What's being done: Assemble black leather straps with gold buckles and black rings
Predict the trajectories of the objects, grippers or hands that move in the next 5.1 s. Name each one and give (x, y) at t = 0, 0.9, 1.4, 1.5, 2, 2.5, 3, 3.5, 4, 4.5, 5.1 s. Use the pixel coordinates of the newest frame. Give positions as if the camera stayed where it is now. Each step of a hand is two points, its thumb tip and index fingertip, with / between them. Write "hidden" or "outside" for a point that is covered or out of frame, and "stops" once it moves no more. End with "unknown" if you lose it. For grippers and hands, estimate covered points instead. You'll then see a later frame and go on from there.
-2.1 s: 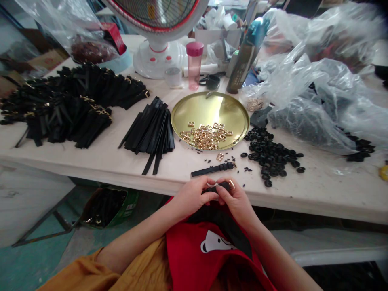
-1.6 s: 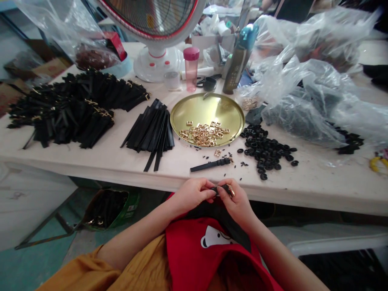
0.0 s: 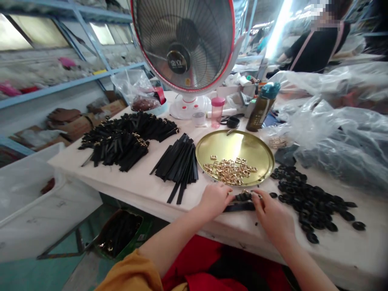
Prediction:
black leather strap: hidden (251, 270) (254, 277) (253, 273) (232, 226) (227, 236) (223, 222) (227, 217) (243, 230) (241, 238) (237, 230)
small black ring: hidden hidden hidden hidden hidden hidden hidden (290, 174) (280, 211) (267, 216) (257, 217)
left hand: (233, 194)/(230, 190) (263, 275)/(260, 272) (266, 269)/(269, 277) (267, 259)/(273, 263) (247, 212)/(248, 218) (244, 224)/(245, 229) (238, 215)/(239, 221) (240, 213)/(241, 218) (259, 221)/(257, 230) (252, 234)/(252, 243) (245, 224)/(245, 234)
right hand: (254, 197)/(255, 193) (289, 225)/(286, 227) (279, 225)/(276, 221) (275, 222)/(272, 219) (300, 189)/(298, 186) (294, 193)/(298, 194) (312, 183)/(312, 187) (289, 171)/(292, 174) (287, 206)/(283, 213) (275, 223)/(269, 210) (263, 218)/(260, 210)

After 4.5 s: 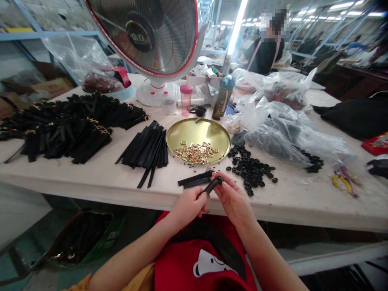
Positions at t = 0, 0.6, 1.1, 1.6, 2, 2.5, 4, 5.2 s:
black leather strap: (200, 200) (198, 196) (201, 191) (188, 173) (185, 173) (196, 183) (194, 197) (198, 202)
small black ring: (218, 179) (213, 183) (210, 181) hidden hidden hidden hidden hidden
gold buckle: hidden hidden hidden (206, 150) (205, 150) (207, 188) (210, 187) (203, 198)
left hand: (208, 195)/(208, 203) (204, 190)/(205, 198) (207, 188)/(210, 184) (190, 170)/(191, 175) (189, 170)/(191, 174) (203, 187)/(199, 190) (196, 199)/(201, 200) (205, 204)/(204, 211)
right hand: (223, 183)/(220, 175) (216, 182)/(215, 178) (212, 182)/(210, 180) (207, 152)/(205, 152) (205, 151)/(205, 153) (211, 186)/(208, 180) (213, 186)/(212, 183) (206, 199)/(204, 199)

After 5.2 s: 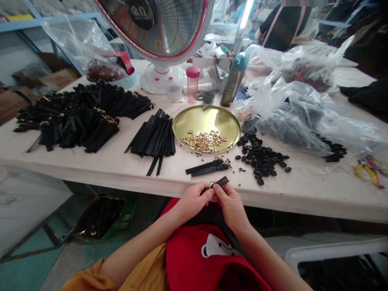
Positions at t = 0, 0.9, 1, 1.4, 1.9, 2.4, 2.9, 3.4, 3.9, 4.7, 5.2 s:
black leather strap: (207, 188) (210, 192) (210, 192) (211, 192) (211, 190) (210, 189) (212, 184) (208, 171) (210, 179) (207, 175) (216, 165)
gold buckle: (212, 185) (216, 191) (217, 192) (213, 190) (213, 189) (212, 188) (213, 184) hidden hidden hidden hidden
small black ring: hidden hidden hidden hidden hidden hidden hidden hidden hidden (251, 148) (227, 161)
left hand: (214, 191)/(213, 197) (214, 193)/(212, 201) (215, 194)/(213, 201) (217, 194)/(213, 198) (215, 193)/(211, 197) (214, 192)/(210, 195) (219, 186)/(208, 191) (214, 171)/(213, 177) (216, 178)/(213, 186) (213, 175)/(212, 182) (219, 164)/(221, 171)
right hand: (215, 186)/(212, 186) (221, 189)/(219, 194) (222, 190)/(220, 195) (217, 193)/(216, 189) (220, 188)/(218, 193) (215, 187)/(214, 190) (219, 183)/(219, 184) (241, 158)/(239, 159) (252, 150)/(253, 150) (253, 152)/(251, 151) (230, 159)/(230, 162)

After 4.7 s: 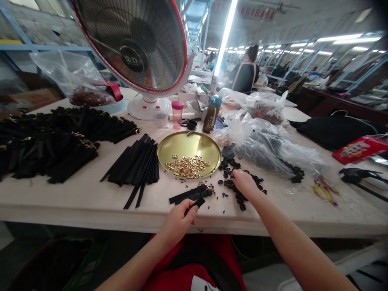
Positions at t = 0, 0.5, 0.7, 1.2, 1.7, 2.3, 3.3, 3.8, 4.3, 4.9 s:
black leather strap: (191, 208) (200, 197) (202, 205) (198, 216) (195, 220) (196, 222) (198, 236) (194, 195) (178, 199) (184, 193)
gold buckle: hidden hidden hidden (200, 214) (199, 219) (208, 215) (201, 232) hidden hidden (200, 193)
small black ring: (232, 175) (210, 191) (210, 199) (205, 216) hidden hidden hidden hidden hidden hidden
left hand: (197, 208)/(196, 215) (203, 196)/(205, 202) (204, 207)/(204, 215) (199, 223)/(203, 211) (196, 224)/(192, 220) (194, 230)/(196, 225) (199, 240)/(199, 242) (196, 194)/(193, 194) (148, 170)/(146, 168) (144, 171)/(143, 171)
right hand: (234, 178)/(233, 178) (213, 189)/(213, 192) (211, 199)/(212, 198) (207, 216)/(205, 215) (203, 218)/(197, 222) (199, 216)/(206, 216) (204, 235)/(200, 233) (198, 187)/(198, 189) (195, 193)/(195, 186) (208, 191)/(198, 188)

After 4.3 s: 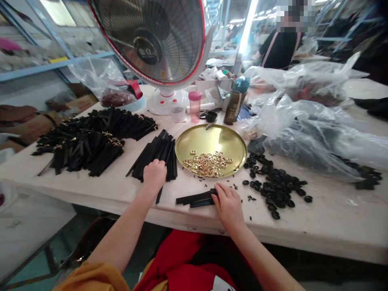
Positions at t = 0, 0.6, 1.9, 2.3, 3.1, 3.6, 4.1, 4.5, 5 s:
black leather strap: (196, 197) (202, 191) stops
black leather strap: hidden hidden (203, 215) (210, 252) (230, 246) (201, 203) (211, 215) (210, 259) (211, 247)
small black ring: hidden hidden hidden hidden hidden hidden (246, 181) (244, 213) (236, 220)
left hand: (164, 166)/(163, 164) (161, 168)/(160, 167) (195, 229)/(200, 220) (213, 260)/(222, 253) (229, 243)/(234, 224) (208, 194)/(211, 195) (222, 209)/(224, 218) (229, 232)/(237, 234) (223, 237)/(226, 249)
right hand: (214, 194)/(214, 185) (230, 193)/(218, 188) (236, 188)/(228, 185) (237, 207)/(233, 205) (253, 202)/(249, 196) (231, 243)/(230, 240) (243, 183)/(245, 185) (248, 215)/(244, 206) (238, 222)/(239, 220)

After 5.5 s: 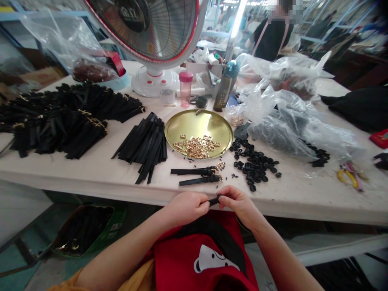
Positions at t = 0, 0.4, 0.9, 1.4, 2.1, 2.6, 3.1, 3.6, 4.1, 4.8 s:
black leather strap: (199, 207) (202, 203) (198, 184) (202, 191) (198, 199) (201, 189) (203, 189) (208, 190) (207, 195) (208, 201)
gold buckle: (221, 166) (221, 166) (220, 164) (222, 166) (218, 167) (216, 179) (207, 189) (213, 187) (212, 197) (210, 197)
left hand: (208, 204)/(204, 214) (211, 204)/(211, 212) (204, 181)/(206, 185) (209, 188)/(211, 191) (203, 199)/(205, 202) (209, 188)/(210, 194) (210, 189)/(210, 190) (213, 194)/(212, 197) (211, 198)/(210, 203) (214, 204)/(211, 211)
right hand: (219, 198)/(219, 195) (218, 192)/(218, 192) (222, 165)/(220, 163) (223, 167)/(225, 166) (221, 167)/(221, 167) (221, 176)/(216, 171) (211, 186)/(211, 184) (215, 186)/(215, 183) (219, 190)/(214, 193) (219, 198)/(216, 201)

